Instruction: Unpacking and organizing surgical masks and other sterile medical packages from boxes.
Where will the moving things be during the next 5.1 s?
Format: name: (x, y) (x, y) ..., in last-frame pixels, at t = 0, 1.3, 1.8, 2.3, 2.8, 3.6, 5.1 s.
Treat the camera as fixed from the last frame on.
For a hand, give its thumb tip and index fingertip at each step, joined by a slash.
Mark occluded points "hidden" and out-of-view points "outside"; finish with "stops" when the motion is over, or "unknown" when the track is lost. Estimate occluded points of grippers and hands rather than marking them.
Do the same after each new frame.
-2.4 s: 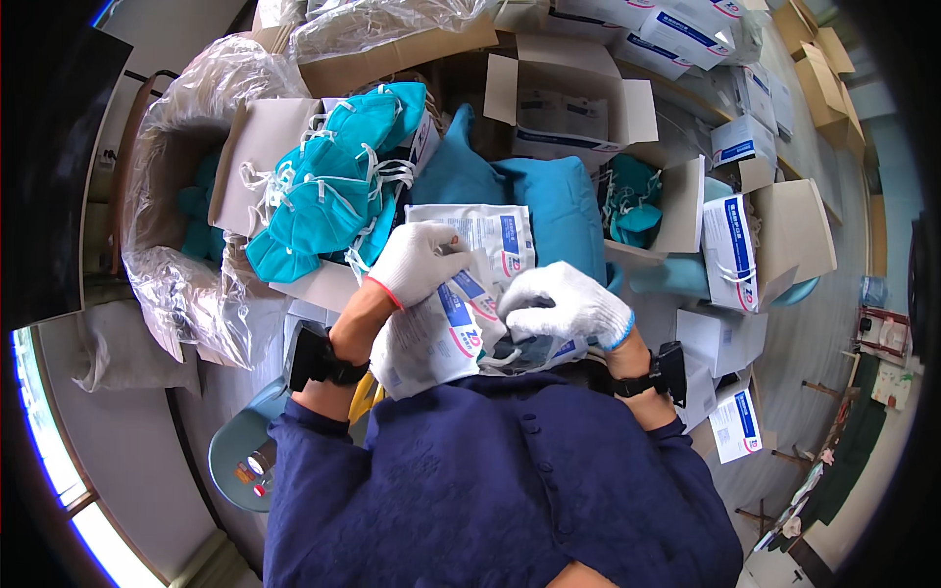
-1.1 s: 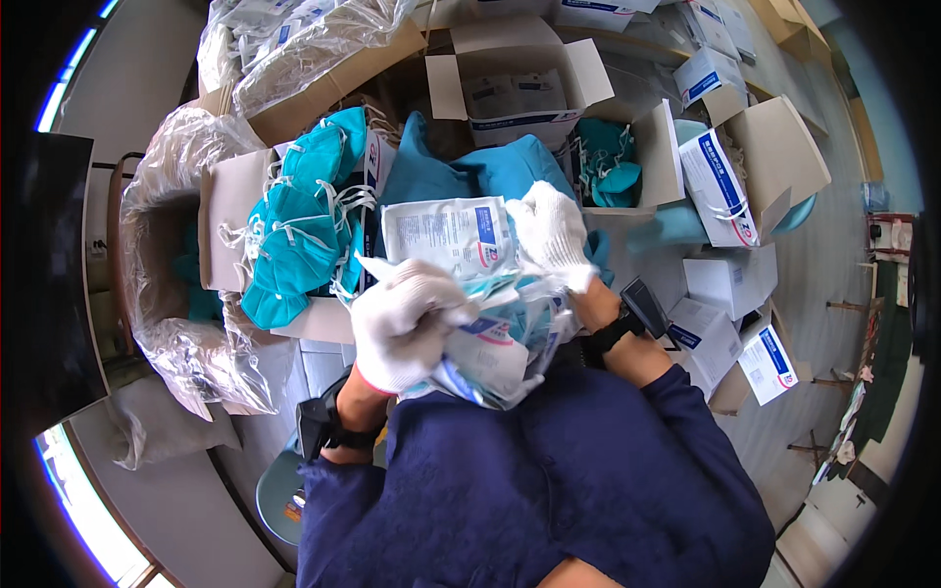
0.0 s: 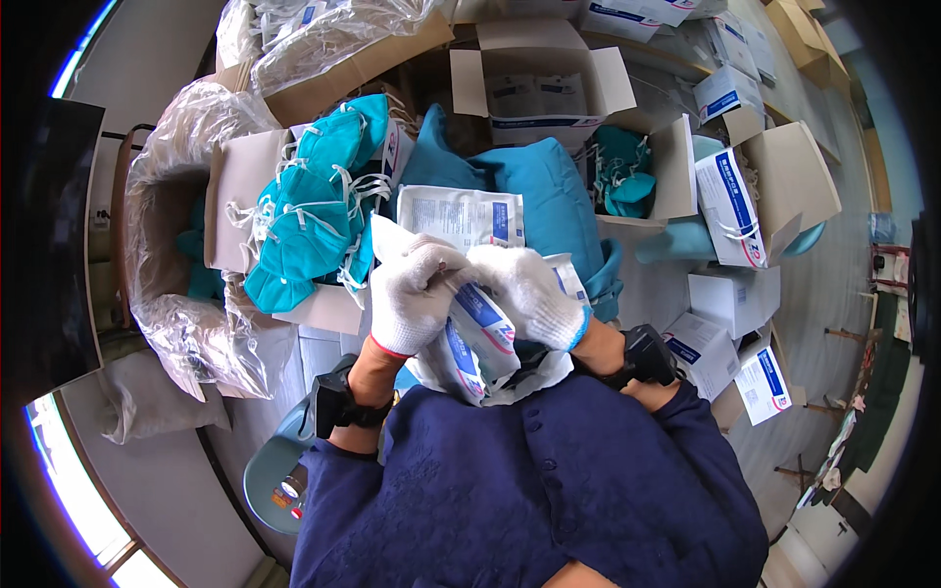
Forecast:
bunch of empty white mask wrappers: (468, 335) (462, 302) (468, 337) (474, 326) (463, 320) (458, 323) (460, 283)
white and blue mask pouch: (460, 219) (493, 237) (532, 291) (516, 265) (499, 246) (493, 267) (459, 216)
teal folded mask: hidden hidden hidden (551, 263) (523, 227) (627, 157) (624, 157)
left hand: (458, 270)/(458, 268) (497, 198)/(493, 194) (520, 267)/(527, 262) (475, 244)/(473, 240) (447, 219)/(443, 222) (464, 235)/(441, 250) (419, 208)/(416, 240)
right hand: (468, 296)/(460, 276) (517, 196)/(516, 198) (509, 191)/(519, 203) (543, 226)/(537, 219) (595, 191)/(582, 189) (620, 192)/(644, 175) (459, 368)/(473, 349)

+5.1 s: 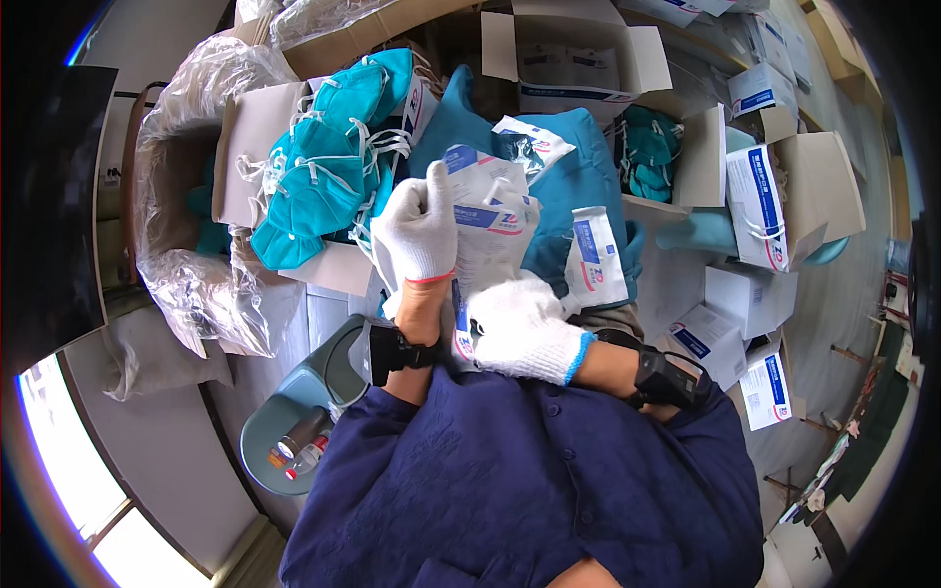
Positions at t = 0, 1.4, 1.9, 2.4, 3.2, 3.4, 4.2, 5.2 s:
bunch of empty white mask wrappers: (478, 250) (499, 260) (526, 274) (522, 237) (566, 244) (560, 241) (495, 131) outside
white and blue mask pouch: (482, 179) (522, 189) hidden hidden hidden hidden hidden hidden
torn white and blue wrapper: (594, 260) (577, 197) hidden hidden hidden hidden hidden hidden
left hand: (440, 168)/(435, 201) (504, 210)/(491, 198) (551, 215)/(535, 203) (567, 161)/(553, 153) (540, 252)/(536, 189) (531, 252)/(535, 212) (451, 145)/(502, 139) outside
right hand: (469, 339)/(484, 320) (592, 224)/(600, 216) (578, 217)/(545, 192) (541, 237)/(538, 210) (574, 203)/(574, 186) (594, 182)/(584, 175) (515, 201)/(528, 123) (547, 167)/(540, 149)

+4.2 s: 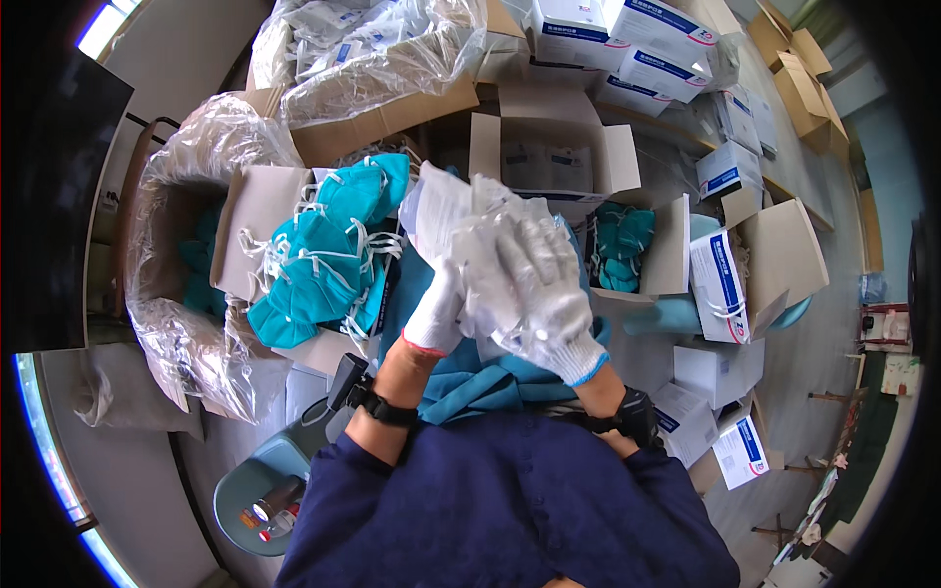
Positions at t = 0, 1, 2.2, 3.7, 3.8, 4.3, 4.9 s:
bunch of empty white mask wrappers: (478, 243) outside hidden hidden hidden hidden hidden
white and blue mask pouch: hidden hidden (572, 183) (495, 314) (489, 318) (496, 305) (475, 324)
white and blue mask pouch: hidden hidden hidden (573, 164) (571, 177) (593, 168) (499, 259)
left hand: (439, 254)/(483, 246) (336, 12)/outside (424, 85)/(423, 34) (483, 285)/(474, 267) (479, 288)/(468, 271) (481, 277)/(471, 263) (491, 256)/(482, 248)
right hand: (493, 306)/(507, 238) (522, 271)/(516, 254) (540, 186)/(543, 187) (541, 173)/(567, 177) (541, 189)/(571, 178) (597, 164)/(598, 159) (476, 311)/(506, 290)

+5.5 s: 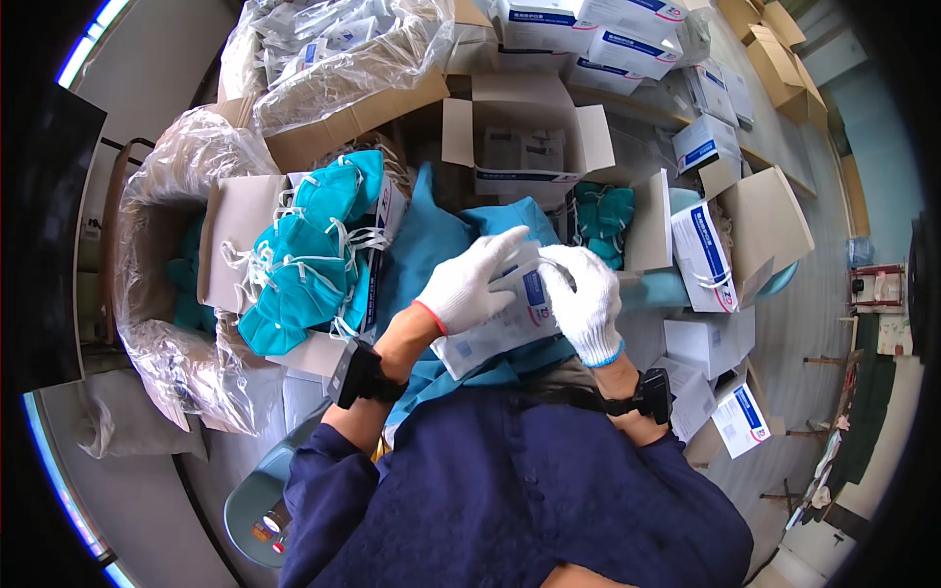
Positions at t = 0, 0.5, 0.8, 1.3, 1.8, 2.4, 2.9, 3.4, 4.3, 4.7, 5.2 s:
white and blue mask pouch: (485, 347) (485, 347) (485, 347) (485, 347) (485, 347) (485, 347) (504, 343) (523, 339) (495, 375) (481, 361) (475, 342)
white and blue mask pouch: (518, 301) (518, 318) (512, 327) (536, 307) (509, 314) (516, 327) (531, 286) (526, 311) (518, 347) (482, 292) (491, 261)
left hand: (507, 293)/(522, 234) (521, 294)/(518, 285) (517, 298)/(512, 295) (538, 358)/(550, 351) (494, 305)/(485, 308) (508, 305)/(502, 299) (527, 339)/(536, 330) (507, 399)/(517, 390) (497, 328)/(498, 324) (423, 293)/(420, 290) (421, 237)/(427, 240)
right hand: (548, 267)/(550, 255) (537, 286)/(538, 271) (523, 287)/(526, 283) (532, 277)/(542, 278) (556, 274)/(560, 260) (519, 291)/(521, 287) (519, 257)/(529, 265) (500, 276)/(509, 276) (491, 275)/(501, 280) (527, 272)/(524, 268) (532, 342)/(524, 294)

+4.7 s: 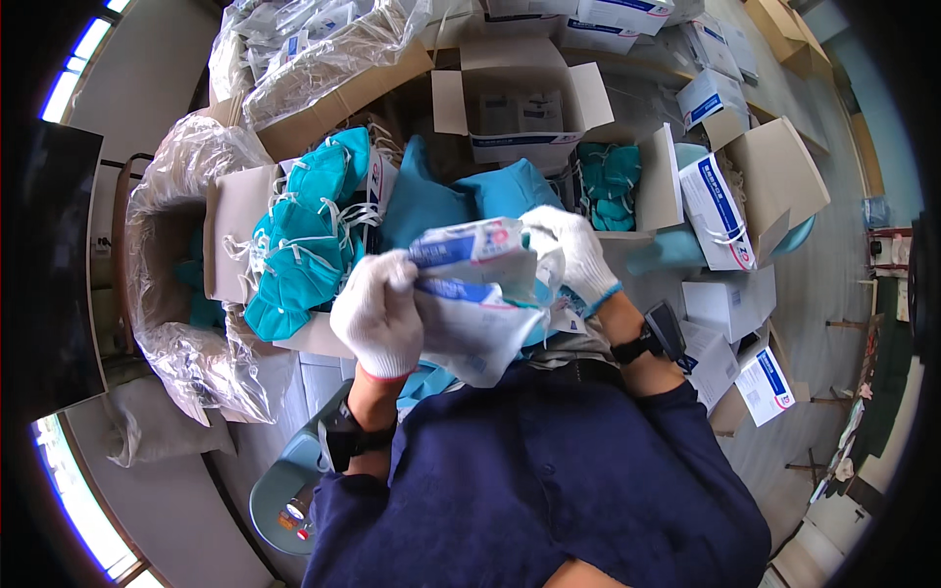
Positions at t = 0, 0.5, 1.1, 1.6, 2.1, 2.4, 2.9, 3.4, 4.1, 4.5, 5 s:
white and blue mask pouch: (473, 326) (477, 310) (442, 330) (443, 334) (470, 279) (477, 265) (500, 285) (498, 281) (537, 249) (626, 185) (660, 168)
white and blue mask pouch: (478, 257) (488, 225) (454, 243) (456, 242) (441, 214) (444, 207) (489, 211) (491, 225) (525, 215) (619, 215) (647, 187)
teal folded mask: hidden hidden hidden hidden hidden hidden hidden hidden hidden (598, 194) (599, 163)
left hand: (409, 260)/(407, 257) (414, 207)/(421, 210) (388, 227)/(391, 226) (390, 229)/(400, 233) (409, 224)/(419, 227) (448, 234)/(438, 223) (486, 221)/(481, 220) (480, 232)/(473, 223) (501, 214)/(513, 223) (524, 174)/(540, 194) (537, 210)/(553, 235)
right hand: (528, 236)/(526, 232) (531, 306)/(524, 257) (500, 325)/(494, 311) (471, 343)/(484, 331) (496, 228)/(487, 212) (473, 196)/(460, 178) (541, 259)/(543, 235) (589, 288)/(614, 202) (583, 271)/(581, 243) (663, 201)/(665, 203) (677, 193)/(680, 196)

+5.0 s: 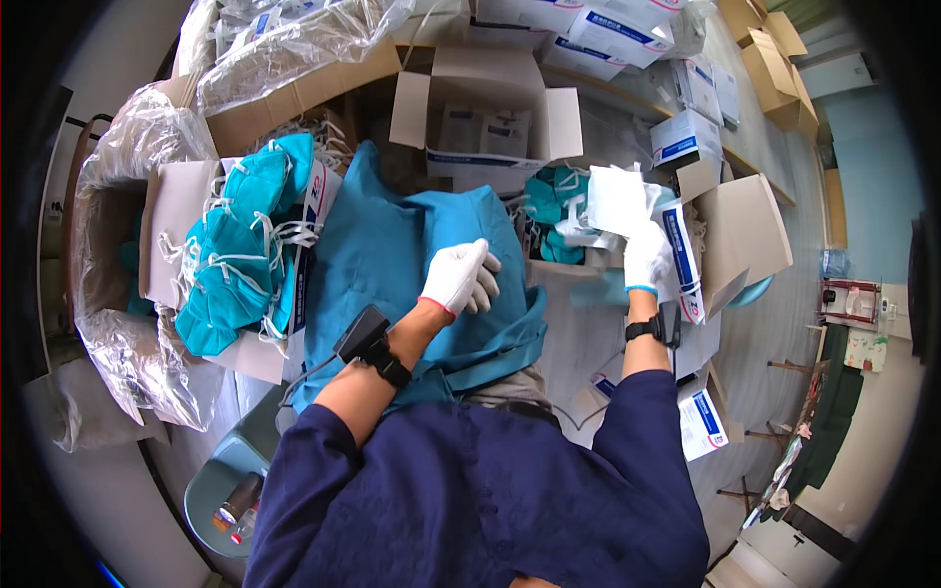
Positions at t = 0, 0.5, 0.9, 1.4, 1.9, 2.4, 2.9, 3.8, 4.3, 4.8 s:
white and blue mask pouch: (617, 203) (653, 200) (518, 200) outside outside outside hidden hidden hidden hidden
white and blue mask pouch: (600, 220) (616, 189) (489, 187) outside hidden hidden hidden hidden hidden hidden
stack of sealed mask pouches: (484, 134) (484, 134) (484, 134) (484, 134) (484, 134) (484, 134) (476, 135) (492, 134) (459, 128) (451, 87)
left hand: (480, 241)/(494, 268) (494, 249)/(502, 270) (529, 263)/(511, 240) outside (401, 188)/(385, 176) (374, 204)/(370, 208) (380, 199)/(377, 200) (384, 196)/(383, 197) (381, 199)/(378, 198) (388, 192)/(384, 196)
right hand: (631, 231)/(633, 234) (676, 247)/(669, 247) (543, 261)/(528, 266) (485, 277)/(478, 279) (514, 214)/(504, 219) (466, 149)/(495, 149) (504, 158)/(514, 157) (487, 149)/(528, 123) (467, 148)/(494, 142) (484, 107)/(478, 107)

